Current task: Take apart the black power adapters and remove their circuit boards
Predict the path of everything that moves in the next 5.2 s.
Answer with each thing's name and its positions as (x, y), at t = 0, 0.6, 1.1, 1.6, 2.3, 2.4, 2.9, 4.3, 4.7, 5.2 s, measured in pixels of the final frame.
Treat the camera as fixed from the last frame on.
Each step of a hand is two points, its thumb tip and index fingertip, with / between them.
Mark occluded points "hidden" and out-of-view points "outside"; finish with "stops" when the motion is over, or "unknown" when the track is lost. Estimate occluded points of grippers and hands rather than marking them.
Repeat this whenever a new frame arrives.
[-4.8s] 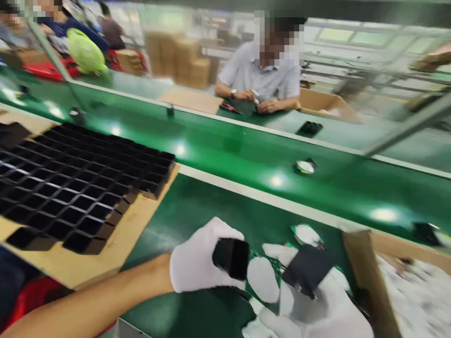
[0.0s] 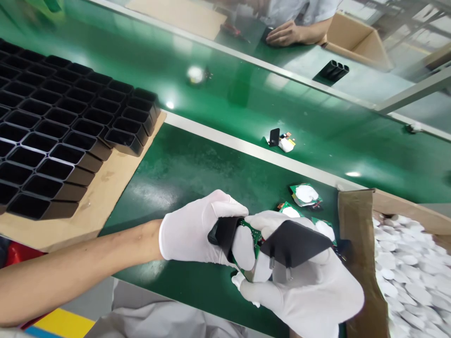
black adapter housing: (223, 235) (223, 234) (222, 228) (225, 225) (222, 192) (220, 186) (224, 184) (320, 206) (235, 191) (232, 199)
circuit board with white pad and black plug cap: (245, 248) (240, 242) (241, 237) (236, 231) (230, 194) (228, 187) (230, 172) (305, 165) (232, 178) (233, 182)
circuit board with white pad and black plug cap: (285, 143) (285, 143) (285, 143) (285, 143) (285, 143) (285, 143) (285, 143) (205, 194) (187, 181) (179, 185)
left hand: (246, 267)/(253, 215) (249, 263)/(243, 245) (257, 266)/(244, 233) (243, 236)/(253, 217) (232, 211)/(232, 178) (233, 206)/(226, 174) (220, 199)/(222, 175) (204, 187)/(202, 173) (192, 182)/(184, 169) (202, 180)/(193, 153)

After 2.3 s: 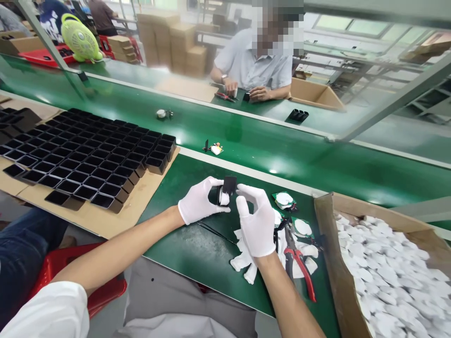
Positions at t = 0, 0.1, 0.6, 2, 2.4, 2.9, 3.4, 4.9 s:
black adapter housing: (219, 195) (218, 191) (220, 190) (277, 195) (228, 195) (226, 198) (268, 195) (221, 201)
circuit board with white pad and black plug cap: (225, 196) (223, 191) (224, 182) (264, 172) (226, 186) (226, 187) (260, 170) (222, 196)
circuit board with white pad and black plug cap: (216, 148) (216, 148) (216, 148) (207, 192) (196, 185) (193, 186) hidden (185, 183)
left hand: (227, 209)/(225, 185) (228, 205)/(221, 183) (219, 201)/(219, 185) (207, 195)/(205, 186) (198, 192)/(193, 183) (206, 188)/(199, 171) (213, 192)/(207, 173) (217, 204)/(211, 195)
right hand: (235, 196)/(236, 189) (227, 199)/(232, 191) (227, 199)/(218, 190) (281, 196)/(266, 185) (226, 204)/(222, 194) (229, 202)/(229, 191) (268, 197)/(261, 187) (218, 204)/(221, 192)

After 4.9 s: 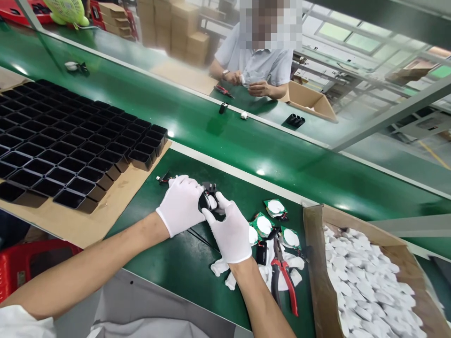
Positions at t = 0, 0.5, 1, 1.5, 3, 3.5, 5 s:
black adapter housing: (211, 204) (214, 223) (213, 224) (211, 206) (215, 210) (208, 198) (205, 190)
circuit board with white pad and black plug cap: (212, 199) (218, 224) (217, 223) (219, 199) hidden (219, 190) hidden
left hand: (207, 207)/(200, 197) (212, 238)/(208, 223) (213, 240)/(205, 222) (212, 214)/(208, 199) (211, 213)/(223, 193) (211, 208)/(209, 191) (186, 158)/(184, 159)
right hand: (207, 207)/(212, 195) (227, 219)/(223, 192) (227, 216)/(222, 199) (218, 205)/(221, 200) (223, 200)/(215, 208) (219, 200)/(223, 196) (215, 185)/(221, 183)

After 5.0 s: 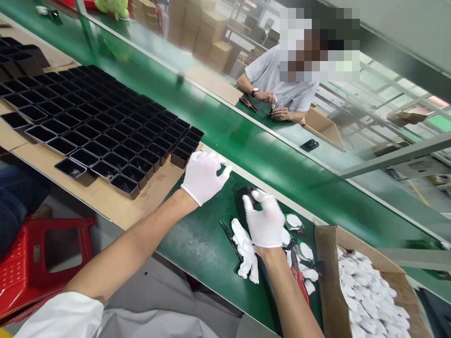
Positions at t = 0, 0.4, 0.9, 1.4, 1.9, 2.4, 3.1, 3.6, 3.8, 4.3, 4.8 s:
black adapter housing: (246, 199) (238, 203) (269, 206) (259, 201) (260, 195) (252, 154) (246, 145) stops
circuit board with white pad and black plug cap: hidden hidden hidden hidden hidden (255, 154) (248, 141) stops
circuit board with white pad and black plug cap: (202, 183) (202, 183) (202, 183) (202, 183) (202, 183) (202, 183) (220, 173) (272, 201) (267, 208) (257, 219) (248, 224)
black adapter housing: hidden hidden hidden hidden hidden hidden (184, 160) (226, 201) (225, 200) (235, 221) (232, 221)
left hand: (227, 166)/(224, 166) (226, 161)/(221, 167) (252, 206)/(251, 185) (255, 213)/(253, 188) (248, 200)/(255, 188) (243, 164)/(244, 152) (178, 162)/(178, 162) (220, 216)/(230, 197) (226, 213)/(227, 191) (227, 228)/(246, 198) (226, 230)/(244, 198)
right hand: (249, 195)/(252, 193) (236, 198)/(242, 198) (267, 203)/(260, 196) (265, 197)/(245, 198) (261, 185)/(260, 185) (257, 153)/(258, 156) (211, 175)/(211, 176) (270, 200)/(270, 195) (265, 214)/(273, 199) (252, 233)/(266, 207) (247, 232)/(254, 210)

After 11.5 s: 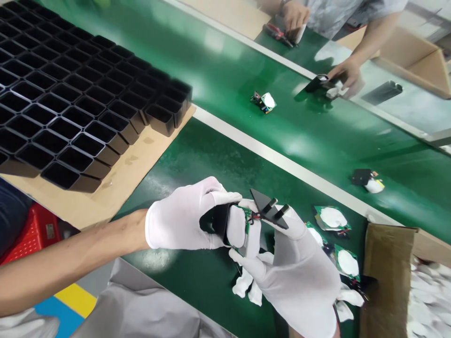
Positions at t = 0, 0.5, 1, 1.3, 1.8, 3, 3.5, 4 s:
circuit board with white pad and black plug cap: (237, 227) (238, 227) (236, 226) (235, 225) (235, 224) (236, 225) (228, 207) (172, 215)
black adapter housing: (216, 222) (216, 221) (216, 221) (216, 220) (215, 219) (216, 220) (227, 210) (167, 215)
circuit board with white pad and black plug cap: (371, 182) (371, 182) (371, 182) (371, 182) (371, 182) (371, 182) (371, 182) (254, 113)
left hand: (222, 234)/(241, 198) (218, 232)/(240, 197) (220, 230)/(239, 196) (221, 233)/(238, 197) (217, 231)/(238, 196) (215, 237)/(235, 206) (237, 236)/(233, 196) (177, 232)/(170, 195)
right hand: (228, 237)/(239, 207) (229, 239)/(241, 205) (230, 236)/(240, 208) (230, 233)/(240, 206) (228, 236)/(239, 206) (229, 234)/(230, 209) (280, 178)/(280, 171) (250, 115)/(259, 111)

